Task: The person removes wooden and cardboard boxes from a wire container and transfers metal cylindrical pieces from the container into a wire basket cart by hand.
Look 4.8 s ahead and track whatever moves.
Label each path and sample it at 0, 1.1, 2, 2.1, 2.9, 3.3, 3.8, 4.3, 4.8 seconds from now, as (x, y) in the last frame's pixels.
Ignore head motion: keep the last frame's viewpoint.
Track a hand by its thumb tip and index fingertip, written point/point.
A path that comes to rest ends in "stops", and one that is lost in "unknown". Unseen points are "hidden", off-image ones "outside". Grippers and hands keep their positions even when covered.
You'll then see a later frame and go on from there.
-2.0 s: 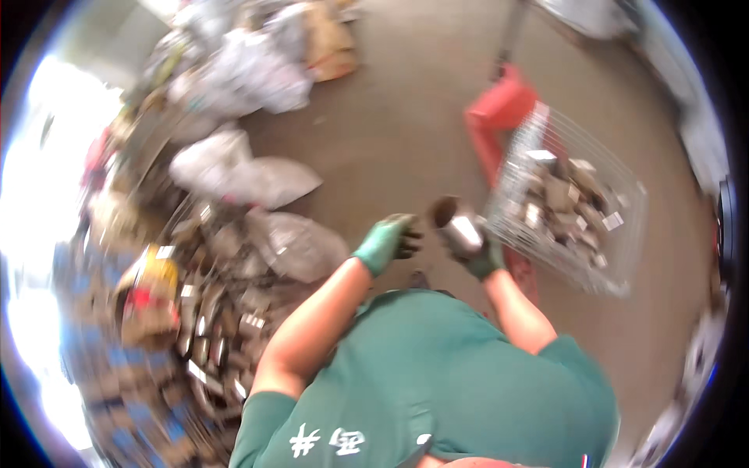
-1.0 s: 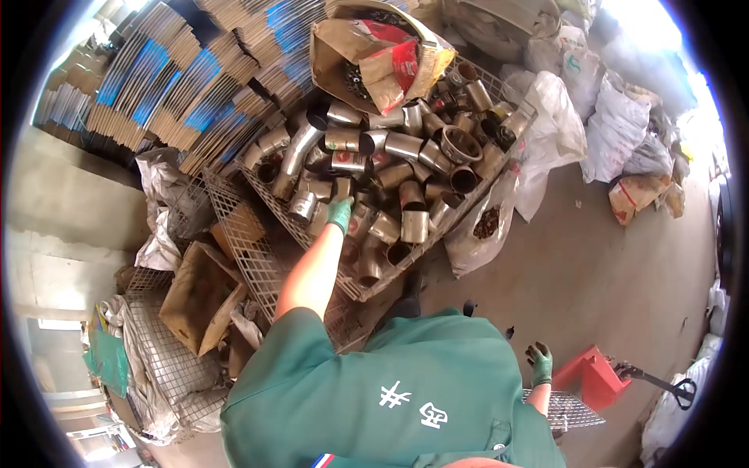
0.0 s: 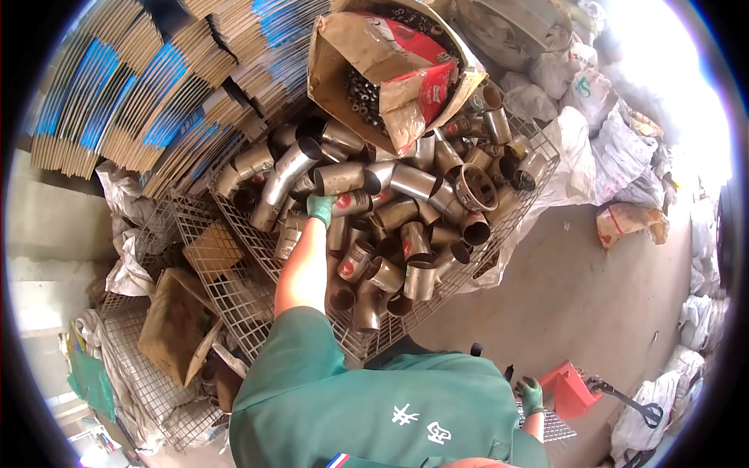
cardboard box with red flap, holding nuts: (377, 80) (377, 80) (377, 80) (377, 80) (384, 78) (370, 82) (351, 117) (337, 218) (218, 329)
pair of steel cylinders, one red-labelled: (343, 190) (538, 369) hidden hidden hidden hidden hidden hidden hidden
left hand: (339, 196)/(330, 187) (523, 360)/(531, 342) (393, 271)/(392, 265) (383, 245)/(383, 240) (381, 134)/(380, 130) (371, 137)/(369, 132) (375, 168)/(363, 161) (357, 270)/(351, 259) (246, 372)/(239, 357)
right hand: (521, 382)/(522, 377) (538, 372)/(534, 357) (531, 411)/(530, 408) (527, 405)/(527, 405) (409, 115)/(418, 94) (391, 91)/(376, 90) (445, 92)/(439, 87) (411, 197)/(401, 195) (225, 356)/(219, 358)

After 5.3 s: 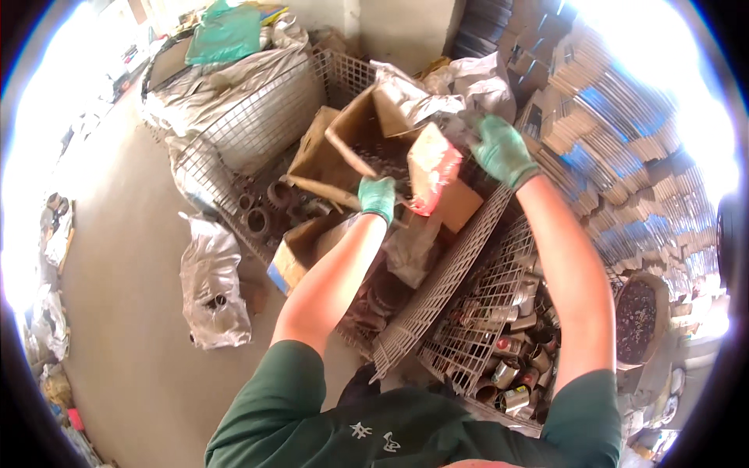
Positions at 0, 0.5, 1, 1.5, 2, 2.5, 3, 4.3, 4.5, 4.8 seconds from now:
cardboard box with red flap, holding nuts: (392, 150) (376, 180) stops
steel cylinder with slotted end: hidden hidden hidden hidden hidden hidden hidden (555, 370) (556, 395) (537, 409)
left hand: (394, 181)/(390, 182) (404, 247)/(404, 245) (419, 298)/(419, 300) (435, 366)/(435, 361) (397, 373)/(392, 382) (424, 377)/(423, 375) (474, 369)/(472, 366) (542, 370)/(543, 370) (545, 391)/(550, 394) (564, 373)/(579, 369)
right hand: (478, 140)/(474, 129) (547, 363)/(552, 360) (567, 397)/(565, 396) (602, 344)/(606, 339) (617, 349)/(615, 349) (608, 351)/(612, 351) (556, 407)/(556, 404) (544, 423)/(540, 417) (551, 412)/(557, 403) (540, 426)/(538, 416)

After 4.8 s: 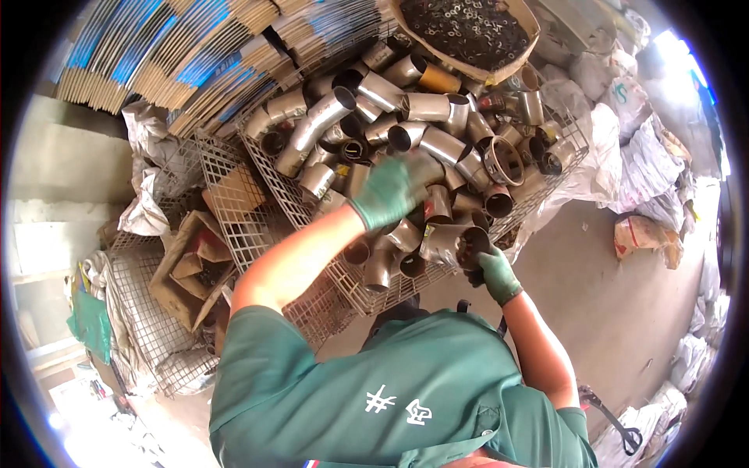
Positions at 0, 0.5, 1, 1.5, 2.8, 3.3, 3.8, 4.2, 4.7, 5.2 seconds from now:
steel cylinder with slotted end: (452, 246) (525, 292) (526, 317) (517, 441) hidden hidden hidden hidden hidden hidden
steel cylinder with coloured wires: (418, 171) (327, 120) (370, 187) (494, 238) (516, 386) (516, 386) (516, 386) (542, 313) (519, 324) hidden
left hand: (422, 190)/(435, 163) (328, 132)/(328, 124) (372, 213)/(380, 207) (512, 307)/(524, 299) (468, 305)/(467, 301) (469, 222)/(463, 197) (431, 193)/(423, 177) (412, 187)/(400, 177) (410, 205)/(398, 196) (459, 226)/(449, 222)
right hand: (478, 257)/(467, 245) (531, 313)/(529, 302) (526, 335)/(522, 331) (513, 440)/(510, 439) (495, 442)/(495, 439) (472, 416)/(474, 411) (507, 356)/(508, 354) (524, 310)/(524, 317) (507, 327)/(507, 330) (531, 385)/(530, 384)

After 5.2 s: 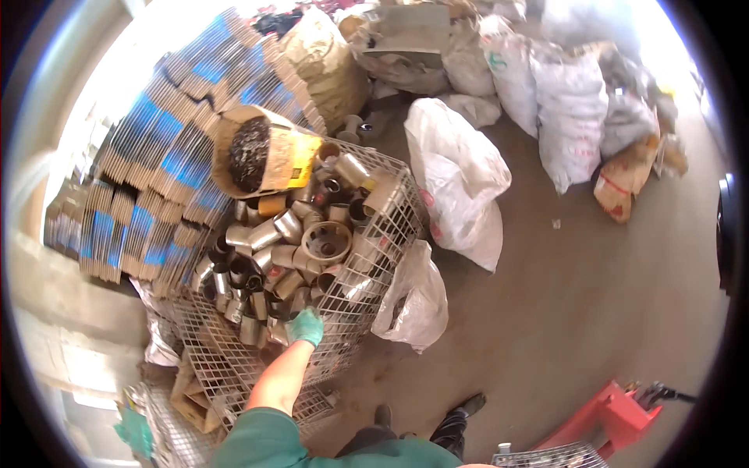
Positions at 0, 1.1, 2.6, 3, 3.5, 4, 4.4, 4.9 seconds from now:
shiny steel cylinder: hidden (233, 308) (324, 333) (405, 373) outside hidden hidden hidden
steel cylinder with red label: hidden hidden hidden (270, 299) (272, 317) (430, 404) outside hidden
left hand: (318, 314)/(313, 314) (241, 296)/(238, 293) (274, 292)/(275, 288) (271, 308)/(274, 306) (256, 319)/(259, 314) (394, 393)/(405, 391) (478, 467)/(492, 455) (337, 364)/(341, 358)
right hand: (537, 441)/(541, 439) (450, 395)/(457, 387) (312, 337)/(339, 312) (405, 370)/(414, 364) outside outside/(536, 465) outside outside

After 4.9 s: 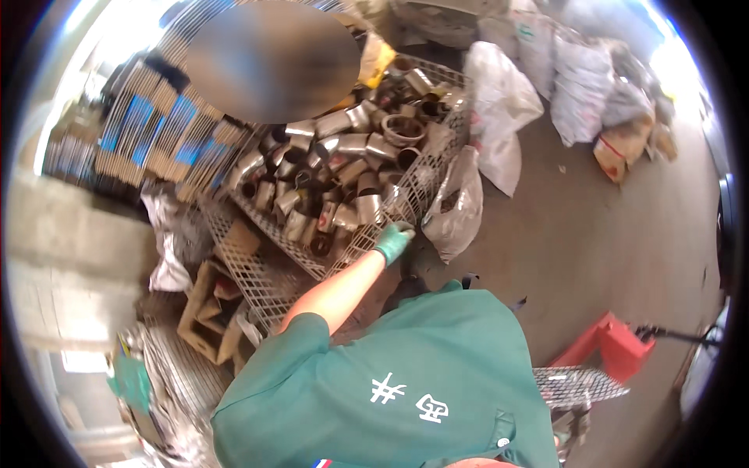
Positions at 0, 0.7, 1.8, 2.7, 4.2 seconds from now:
shiny steel cylinder: hidden (326, 146) (371, 156) (426, 182) hidden
dull steel cylinder: (334, 123) (334, 123) (334, 123) (346, 143) hidden
left hand: (413, 232)/(414, 230) (343, 160)/(321, 162) (384, 178)/(389, 169) (328, 141)/(332, 146) (340, 187)/(342, 191)
right hand: (565, 388)/(561, 386) (520, 276)/(525, 269) (410, 167)/(421, 156) (451, 200)/(457, 197) (540, 350)/(540, 347)

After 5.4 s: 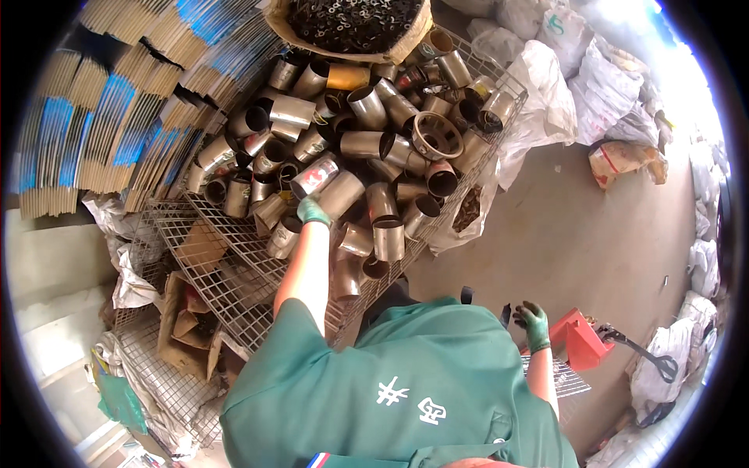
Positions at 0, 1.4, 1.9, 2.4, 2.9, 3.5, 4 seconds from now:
steel cylinder: (365, 145) (365, 145) (365, 145) (402, 174) (443, 224) (457, 220) (455, 241)
shiny steel cylinder: hidden hidden hidden hidden (380, 163) (361, 178) (453, 218)
left hand: (313, 188)/(320, 188) (458, 255)/(457, 247) (368, 170)/(361, 167) (397, 170)/(390, 163) (436, 228)/(434, 214) (352, 179)/(353, 178) (440, 204)/(444, 206)
right hand: (524, 308)/(523, 301) (548, 411)/(549, 406) (536, 347)/(535, 344) (520, 288)/(521, 281) (468, 224)/(464, 201) (488, 217)/(481, 206) (465, 226)/(459, 212)

